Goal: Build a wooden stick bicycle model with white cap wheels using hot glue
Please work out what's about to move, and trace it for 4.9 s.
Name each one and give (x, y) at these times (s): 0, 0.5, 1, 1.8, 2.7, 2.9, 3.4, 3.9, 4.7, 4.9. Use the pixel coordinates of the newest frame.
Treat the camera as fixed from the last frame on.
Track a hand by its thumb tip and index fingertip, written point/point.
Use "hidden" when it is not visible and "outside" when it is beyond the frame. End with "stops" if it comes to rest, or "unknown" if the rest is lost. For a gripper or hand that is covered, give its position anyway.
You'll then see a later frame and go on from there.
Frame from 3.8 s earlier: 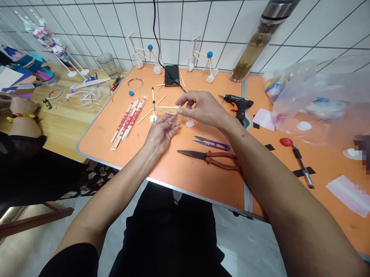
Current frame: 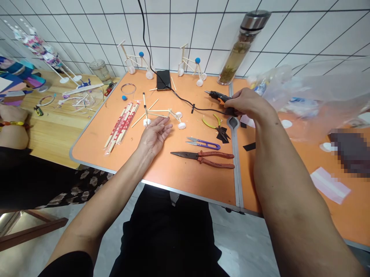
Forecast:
black hot glue gun with orange trigger: (223, 99) (225, 77) (207, 86) (197, 91) (194, 93) stops
right hand: (223, 106)/(227, 104) (219, 100)/(227, 91) (201, 104)/(206, 96) (193, 101)/(198, 102) stops

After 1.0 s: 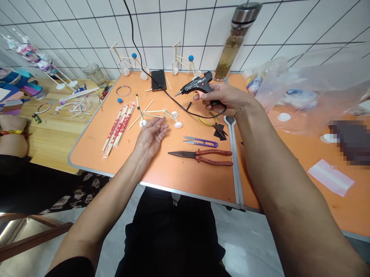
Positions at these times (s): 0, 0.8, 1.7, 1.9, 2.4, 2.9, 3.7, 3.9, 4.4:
black hot glue gun with orange trigger: (200, 84) (189, 90) (187, 91) (187, 91) (187, 92) (187, 92) (187, 93) stops
right hand: (195, 102)/(201, 93) (186, 100)/(193, 101) (185, 100)/(193, 100) (185, 100)/(193, 100) (185, 99)/(193, 101) (184, 100)/(193, 101) (185, 101)/(195, 101) (185, 102)/(195, 101) (188, 99)/(196, 100)

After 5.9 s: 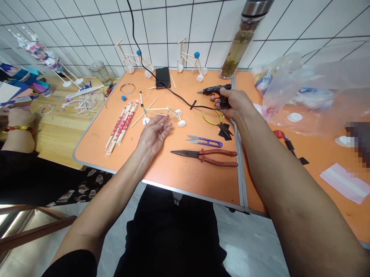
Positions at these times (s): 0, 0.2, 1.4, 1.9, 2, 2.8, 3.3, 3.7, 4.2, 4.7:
black hot glue gun with orange trigger: (219, 90) (219, 90) (223, 90) (220, 91) (220, 91) (218, 94) (212, 94) (205, 96) stops
right hand: (215, 88)/(216, 91) (217, 90)/(217, 91) (217, 92)/(216, 92) (216, 93)/(218, 93) (215, 93)/(218, 93) (215, 98)/(224, 91) (218, 96)/(225, 92) (207, 101)/(205, 99) (193, 127)/(192, 126) (191, 126)/(187, 125)

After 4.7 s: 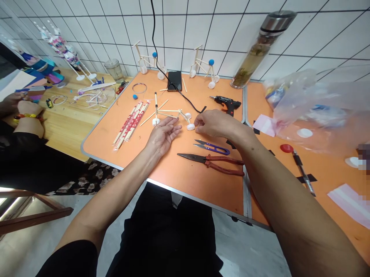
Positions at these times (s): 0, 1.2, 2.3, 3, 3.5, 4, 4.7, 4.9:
black hot glue gun with orange trigger: (228, 103) (228, 103) (228, 103) (228, 102) (226, 103) (225, 94) (223, 77) hidden
right hand: (199, 130)/(196, 129) (201, 129)/(196, 126) (238, 103)/(240, 101) (225, 107)/(239, 100) (226, 111)/(236, 102) (228, 99)/(238, 100) (238, 85)/(240, 78) (224, 77)/(230, 79)

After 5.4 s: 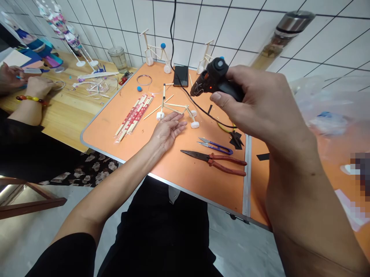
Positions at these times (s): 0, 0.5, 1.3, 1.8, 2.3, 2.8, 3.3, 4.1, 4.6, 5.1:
black hot glue gun with orange trigger: (212, 76) (202, 86) (201, 89) stops
right hand: (212, 99)/(218, 96) (205, 106)/(212, 103) (207, 106)/(220, 102) (207, 106)/(221, 102) (209, 105)/(222, 103) (209, 106)/(222, 104) (208, 103)/(222, 101) (209, 106)/(222, 103) stops

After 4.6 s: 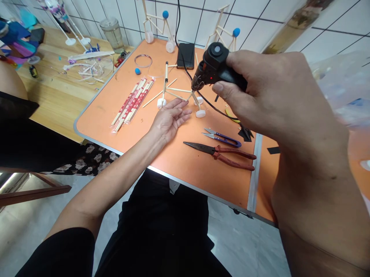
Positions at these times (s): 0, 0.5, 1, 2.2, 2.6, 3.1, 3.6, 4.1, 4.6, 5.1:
black hot glue gun with orange trigger: (211, 66) (211, 67) (217, 61) (218, 62) (249, 45) (258, 77) (253, 82) (252, 87) stops
right hand: (221, 90)/(238, 84) (222, 91)/(240, 84) (227, 85)/(245, 82) (225, 84)/(244, 81) (245, 64)/(247, 66) (253, 81)/(251, 79) (248, 85)/(253, 84) (257, 88)/(264, 88) unknown

